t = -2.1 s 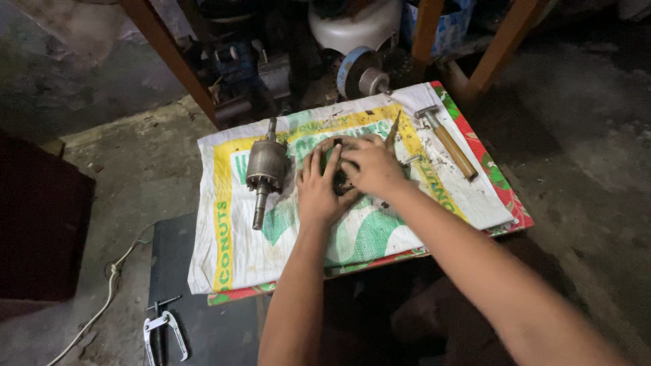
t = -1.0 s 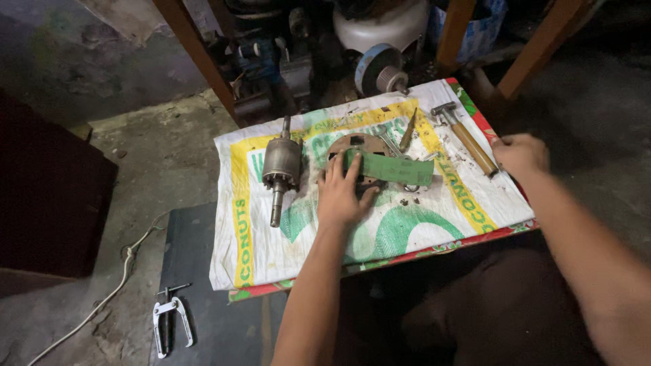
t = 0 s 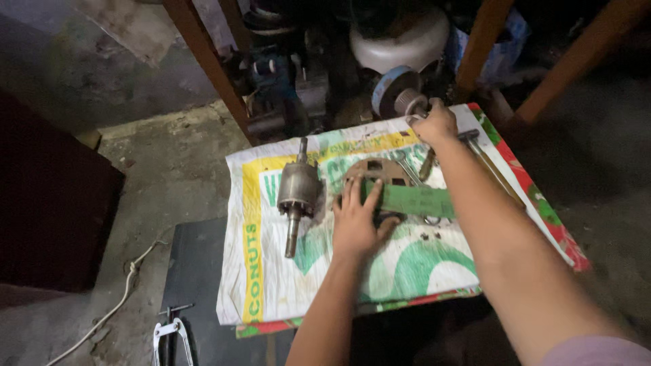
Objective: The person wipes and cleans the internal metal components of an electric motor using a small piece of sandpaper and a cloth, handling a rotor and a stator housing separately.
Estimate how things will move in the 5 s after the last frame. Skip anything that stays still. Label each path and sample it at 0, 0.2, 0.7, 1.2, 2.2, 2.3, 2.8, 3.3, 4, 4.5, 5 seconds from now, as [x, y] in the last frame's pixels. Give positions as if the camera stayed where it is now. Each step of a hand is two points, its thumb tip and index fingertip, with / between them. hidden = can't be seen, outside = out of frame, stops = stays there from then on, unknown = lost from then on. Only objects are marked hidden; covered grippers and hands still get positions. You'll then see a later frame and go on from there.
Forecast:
green-backed brown sandpaper strip: [410, 200] [403, 199] [402, 199] [399, 194] [403, 191] [404, 193] [403, 190] [401, 192] [402, 190] [383, 188] [386, 190]
blue metal wheel with rotor and shaft: [400, 96] [398, 91] [395, 91] [414, 77] [422, 130] [423, 132] [420, 133] [549, 125] hidden hidden hidden
left hand: [398, 221]/[379, 179] [397, 222]/[377, 179] [396, 223]/[377, 181] [388, 216]/[366, 177] [391, 214]/[368, 176] [390, 215]/[368, 176] [391, 214]/[368, 175] [389, 214]/[366, 176] [392, 212]/[359, 171] [382, 206]/[361, 181] [383, 216]/[355, 182]
right hand: [407, 120]/[430, 101] [399, 113]/[435, 86] [397, 108]/[416, 89] [430, 91]/[438, 66] [421, 153]/[429, 123] [424, 152]/[429, 122] [418, 161]/[432, 134] [488, 153]/[503, 131] unknown

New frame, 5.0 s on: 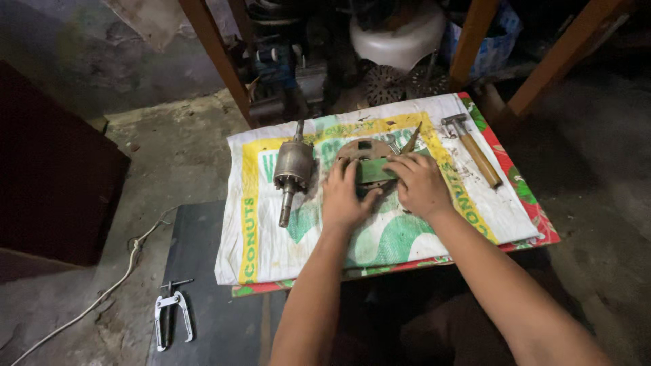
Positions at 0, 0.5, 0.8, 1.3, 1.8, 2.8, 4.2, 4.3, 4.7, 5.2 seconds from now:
green-backed brown sandpaper strip: [381, 169] [386, 173] [392, 175] [395, 178] [391, 167] [381, 162] [375, 166] [376, 164] stops
left hand: [378, 193]/[353, 161] [373, 225]/[344, 174] [373, 224]/[346, 180] [374, 225]/[348, 181] [374, 221]/[351, 182] [374, 180]/[368, 168] [377, 185]/[372, 175] stops
right hand: [401, 182]/[387, 166] [400, 190]/[368, 171] [402, 198]/[375, 168] [410, 190]/[386, 175] [410, 168]/[410, 161] [383, 178]/[389, 158] [388, 170]/[383, 156] [388, 170]/[385, 155] [383, 172]/[387, 158] [386, 172]/[387, 162]

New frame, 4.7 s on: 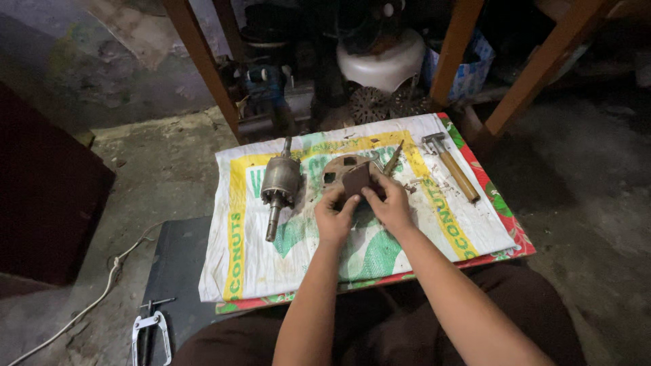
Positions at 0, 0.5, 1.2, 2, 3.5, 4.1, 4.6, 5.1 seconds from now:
green-backed brown sandpaper strip: [357, 181] [362, 179] [357, 180] [353, 178] [344, 177] [348, 182] [347, 181] [352, 185]
right hand: [365, 190]/[369, 176] [368, 189]/[369, 180] [365, 195]/[364, 188] [362, 197]/[365, 193] [361, 199]/[366, 188] [364, 197]/[366, 193] [363, 197]/[368, 194] [360, 200]/[363, 193]

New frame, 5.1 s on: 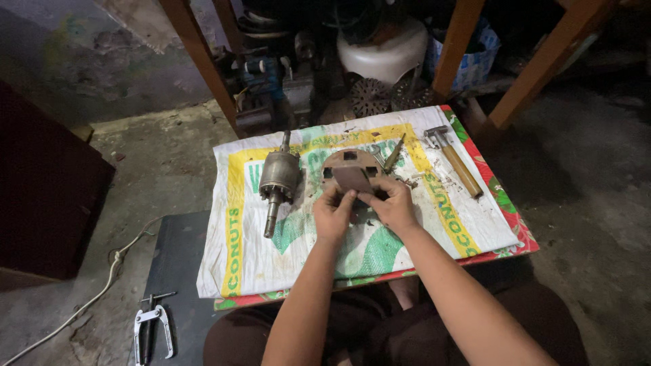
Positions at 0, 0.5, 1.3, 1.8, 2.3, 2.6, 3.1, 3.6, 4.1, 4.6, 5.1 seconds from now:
right hand: [361, 195]/[363, 187] [362, 193]/[365, 188] [363, 194]/[370, 188] [370, 193]/[372, 187] [365, 197]/[370, 187] [365, 196]/[371, 186] [367, 192]/[372, 184] [367, 192]/[374, 189] [374, 190]/[378, 187] [378, 187]/[382, 183] [364, 202]/[367, 194]

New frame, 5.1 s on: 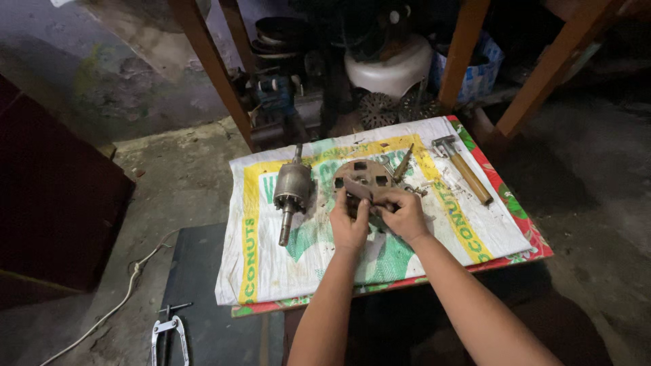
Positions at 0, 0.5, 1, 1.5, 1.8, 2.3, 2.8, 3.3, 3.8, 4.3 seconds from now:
green-backed brown sandpaper strip: [360, 191] [347, 202] [350, 194] [355, 195] [371, 183] [353, 192] [350, 195] [352, 199] [359, 196] [359, 192]
left hand: [366, 200]/[359, 188] [362, 200]/[354, 195] [361, 203]/[358, 202] [366, 207]/[362, 199] [363, 203]/[359, 195] [358, 201]/[354, 193] [337, 195]/[330, 181] [338, 193]/[334, 179] [346, 195]/[338, 177] [347, 196]/[353, 195]
right hand: [375, 209]/[378, 202] [371, 213]/[368, 189] [369, 213]/[366, 179] [370, 207]/[369, 181] [379, 202]/[380, 183] [368, 213]/[368, 181] [365, 211]/[365, 177] [360, 214]/[365, 184] [366, 212]/[371, 183] [368, 208]/[375, 175]

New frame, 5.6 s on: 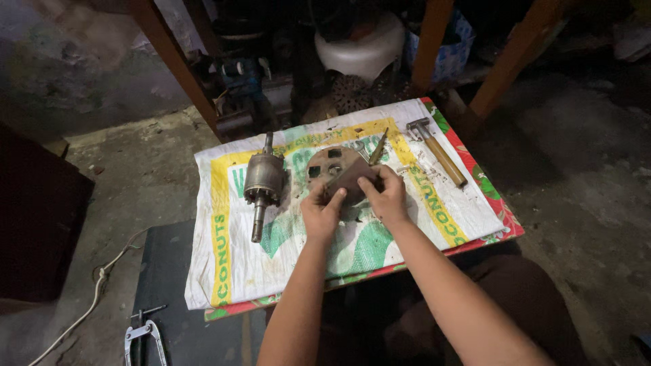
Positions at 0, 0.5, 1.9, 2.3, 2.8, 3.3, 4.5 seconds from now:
green-backed brown sandpaper strip: [351, 180] [355, 176] [374, 170] hidden hidden hidden hidden
left hand: [341, 190]/[337, 182] [339, 188]/[336, 185] [342, 191]/[338, 181] [336, 192]/[329, 176] [332, 192]/[331, 179] [330, 194]/[329, 178] [339, 171]/[316, 172]
right hand: [358, 183]/[363, 174] [353, 187]/[366, 170] [374, 180]/[377, 160] [349, 195]/[342, 178] [346, 194]/[343, 179] [348, 190]/[351, 178] [348, 193]/[357, 183]

